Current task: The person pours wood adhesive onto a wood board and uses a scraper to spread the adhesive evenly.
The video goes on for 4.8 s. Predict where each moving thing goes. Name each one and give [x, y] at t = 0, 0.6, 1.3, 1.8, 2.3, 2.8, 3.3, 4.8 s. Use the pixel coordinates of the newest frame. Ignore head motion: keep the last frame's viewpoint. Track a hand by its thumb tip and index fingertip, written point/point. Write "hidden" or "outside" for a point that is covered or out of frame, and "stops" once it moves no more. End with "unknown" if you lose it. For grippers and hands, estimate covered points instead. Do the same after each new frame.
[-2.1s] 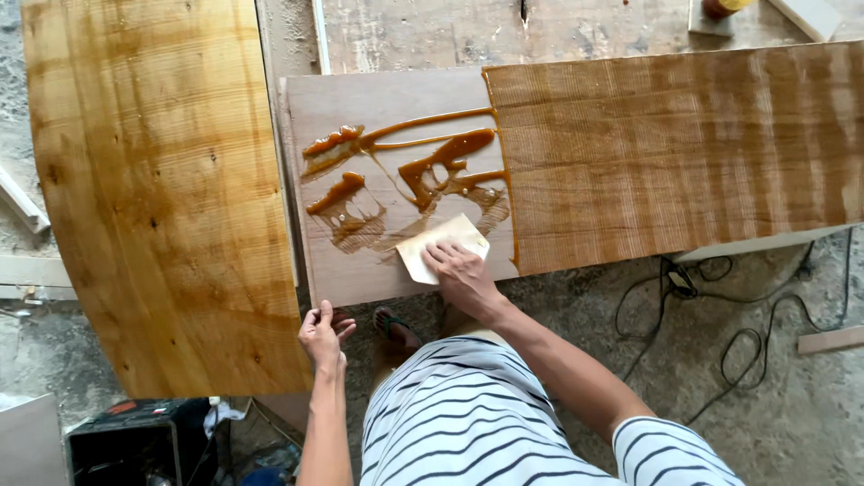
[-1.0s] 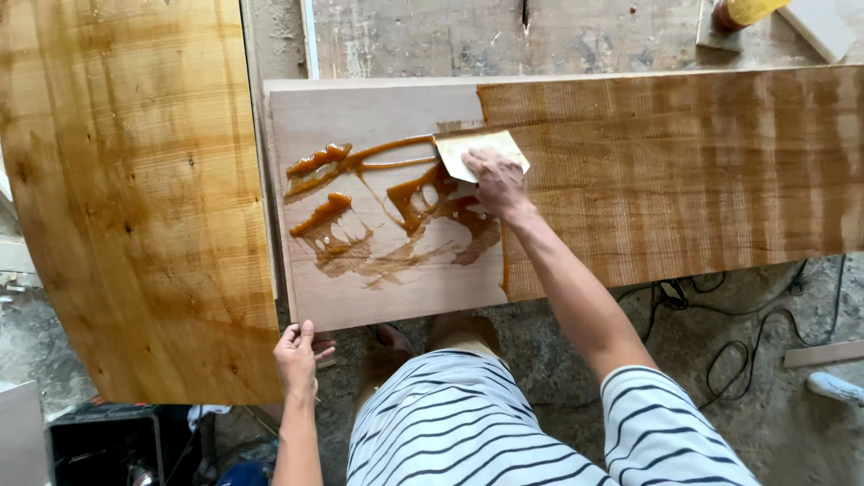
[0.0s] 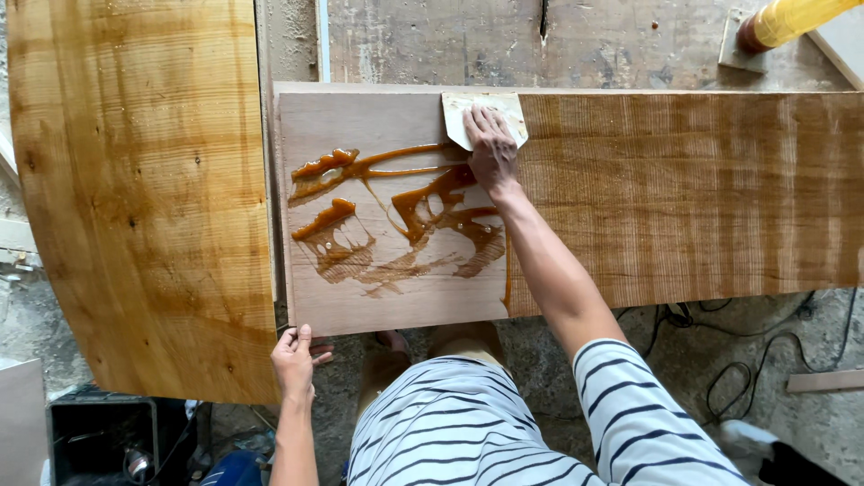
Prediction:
flat cream-colored scraper: [482, 117] [488, 161] [500, 334] [447, 213] [431, 118] [434, 117] [438, 140] [380, 134]
long tapered plywood board: [578, 201] [581, 208] [590, 225] [572, 221] [549, 205] [548, 203] [556, 211] [522, 220]
right hand: [481, 147]/[468, 116] [493, 186]/[476, 175] [508, 364]/[487, 329] [463, 232]/[441, 215] [431, 149]/[414, 115] [432, 150]/[415, 114] [440, 166]/[423, 136] [386, 158]/[361, 137]

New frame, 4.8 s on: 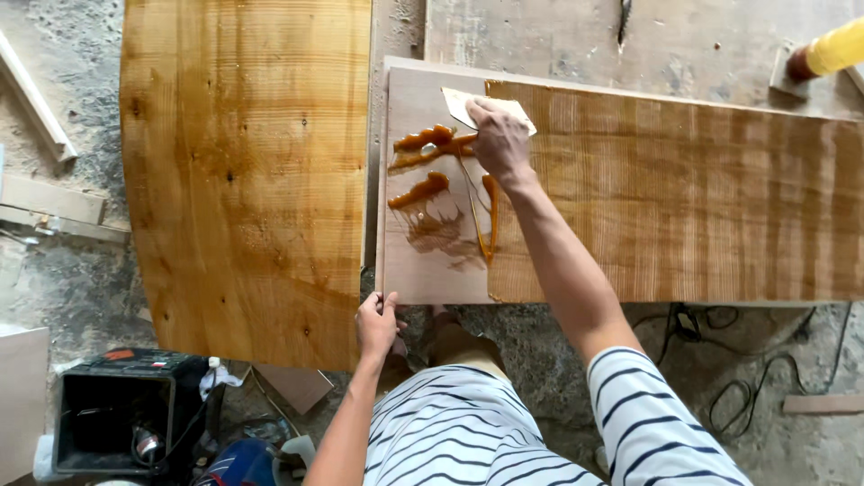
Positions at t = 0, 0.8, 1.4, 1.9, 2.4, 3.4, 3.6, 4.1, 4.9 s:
flat cream-colored scraper: [483, 109] [480, 101] [488, 165] [497, 305] [460, 291] [426, 274] [435, 264] [427, 267] [446, 120]
long tapered plywood board: [621, 198] [612, 192] [625, 206] [635, 226] [612, 235] [615, 218] [619, 216] [624, 205] [609, 213]
right hand: [486, 133]/[464, 112] [473, 129]/[464, 98] [497, 186]/[478, 177] [507, 334]/[481, 301] [480, 312]/[455, 287] [449, 293]/[429, 273] [449, 278]/[428, 257] [450, 281]/[432, 269] [461, 142]/[456, 142]

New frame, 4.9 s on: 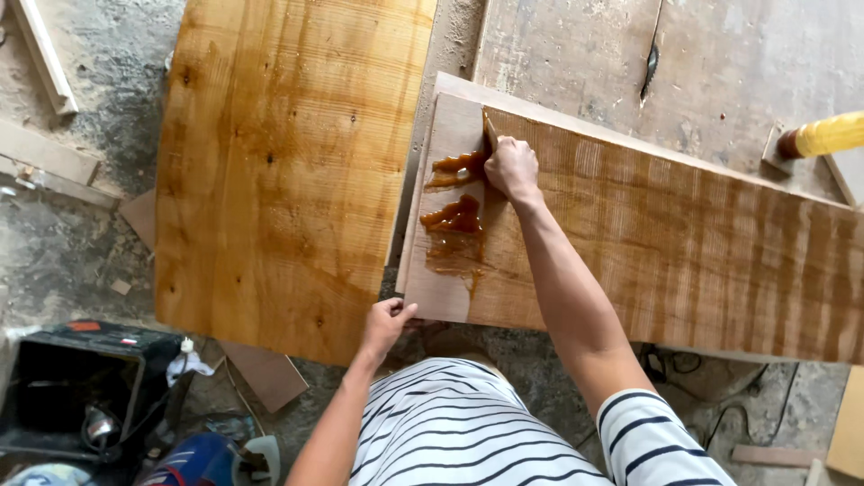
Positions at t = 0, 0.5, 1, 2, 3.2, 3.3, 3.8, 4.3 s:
flat cream-colored scraper: [491, 135] [480, 143] [505, 108] [445, 92] [499, 157] [481, 152] [408, 142] [496, 228]
long tapered plywood board: [632, 243] [622, 242] [622, 233] [593, 222] [614, 238] [614, 241] [601, 245] [624, 250]
right hand: [503, 157]/[496, 157] [484, 146]/[485, 146] [503, 115]/[504, 116] [460, 83]/[448, 86] [502, 155]/[503, 157] [484, 151]/[487, 152] [424, 139]/[417, 136] [499, 243]/[497, 260]

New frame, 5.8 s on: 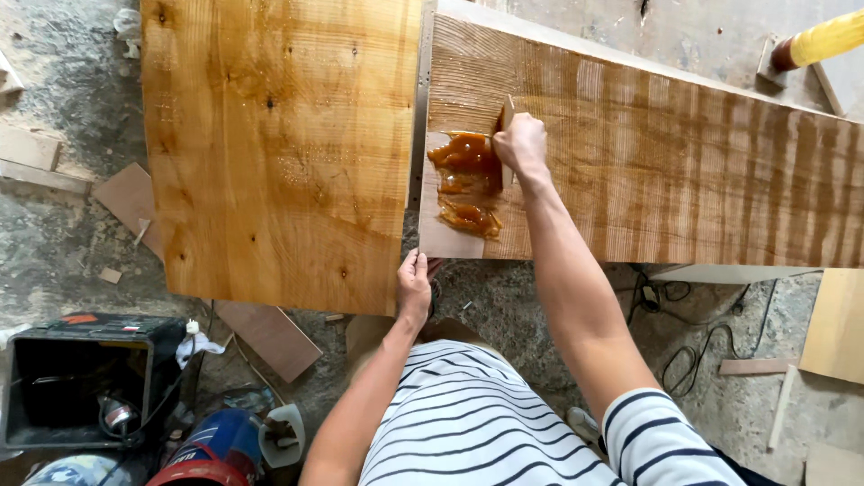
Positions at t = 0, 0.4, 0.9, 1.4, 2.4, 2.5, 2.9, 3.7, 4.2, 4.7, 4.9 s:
flat cream-colored scraper: [506, 140] [469, 132] [462, 130] [478, 120] [509, 133] [499, 126] [513, 93] [576, 94] [563, 11] [469, 42] [472, 37]
long tapered plywood board: [641, 167] [634, 167] [637, 164] [638, 163] [649, 164] [647, 160] [661, 142] [745, 148] [730, 142] [701, 136] [692, 131]
left hand: [421, 256]/[429, 245] [431, 255]/[435, 244] [438, 252]/[440, 241] [441, 251]/[441, 238] [452, 240]/[442, 218] [455, 239]/[443, 214] [474, 227]/[465, 196] [560, 217]/[548, 186] [559, 213]/[552, 191] [550, 215]/[541, 196] [545, 219]/[541, 199]
right hand: [511, 139]/[509, 139] [474, 132]/[475, 135] [467, 126]/[463, 129] [481, 127]/[479, 131] [519, 128]/[517, 132] [507, 121]/[505, 124] [518, 85]/[516, 82] [585, 86]/[579, 86] [573, 4]/[572, 4] [474, 45]/[476, 43] [469, 63]/[468, 32]

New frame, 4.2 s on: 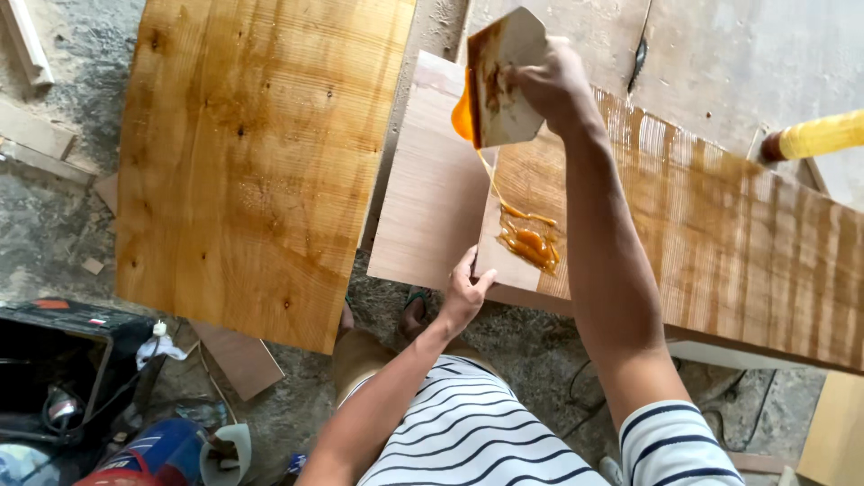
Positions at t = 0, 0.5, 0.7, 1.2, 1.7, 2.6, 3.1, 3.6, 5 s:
flat cream-colored scraper: [505, 78] [435, 93] [431, 89] [397, 176] [407, 197] [589, 238] [543, 224] [616, 228] [591, 276]
long tapered plywood board: [668, 227] [640, 217] [638, 209] [660, 218] [691, 229] [726, 244] [719, 239] [727, 245] [727, 251]
left hand: [496, 271]/[495, 248] [487, 272]/[485, 251] [487, 274]/[488, 253] [496, 277]/[481, 254] [504, 272]/[484, 248] [487, 259]/[515, 264] [488, 261]/[514, 264] [481, 259]/[513, 261] [480, 257]/[514, 266]
right hand: [514, 74]/[513, 73] [438, 96]/[443, 95] [426, 114]/[429, 85] [404, 211]/[406, 203] [425, 218]/[418, 221] [593, 250]/[588, 253] [555, 220]/[540, 219] [614, 243]/[607, 244] [595, 301]/[577, 280]

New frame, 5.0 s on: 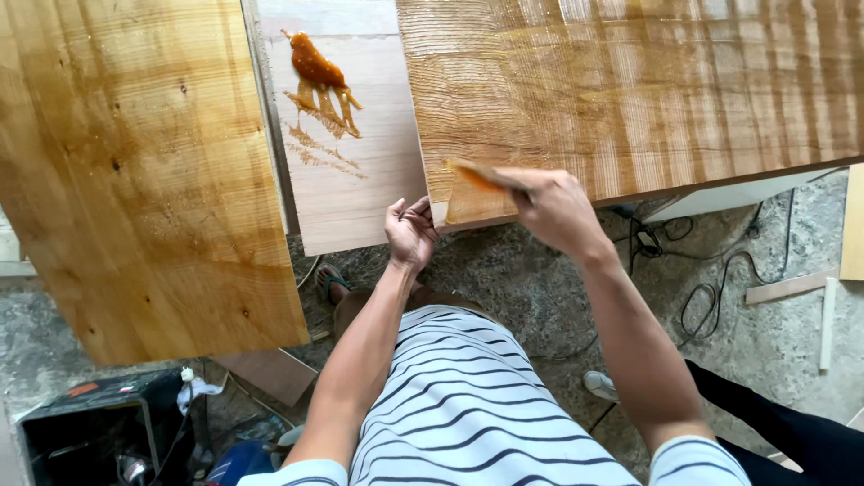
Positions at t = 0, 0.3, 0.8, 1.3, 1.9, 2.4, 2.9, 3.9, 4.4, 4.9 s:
flat cream-colored scraper: [489, 177] [468, 158] [460, 180] [425, 215] [327, 166] [335, 223] [338, 226] [395, 168] [412, 190] [412, 190]
long tapered plywood board: [635, 92] [625, 90] [629, 93] [621, 92] [572, 94] [574, 94] [601, 96] [629, 89] [729, 115] [767, 134]
left hand: [399, 202]/[436, 197] [398, 206]/[432, 201] [404, 212]/[435, 203] [406, 215]/[433, 206] [421, 227]/[423, 224] [444, 228]/[440, 204] [452, 228]/[449, 207] [440, 232]/[430, 217] [474, 229]/[476, 216] [523, 254]/[533, 281]
right hand: [501, 201]/[477, 186] [481, 183]/[454, 170] [475, 189]/[459, 185] [441, 225]/[444, 236] [331, 187]/[299, 165] [338, 237]/[316, 222] [337, 253]/[307, 222] [371, 232]/[372, 182] [565, 253]/[547, 250] [737, 244]/[697, 223]

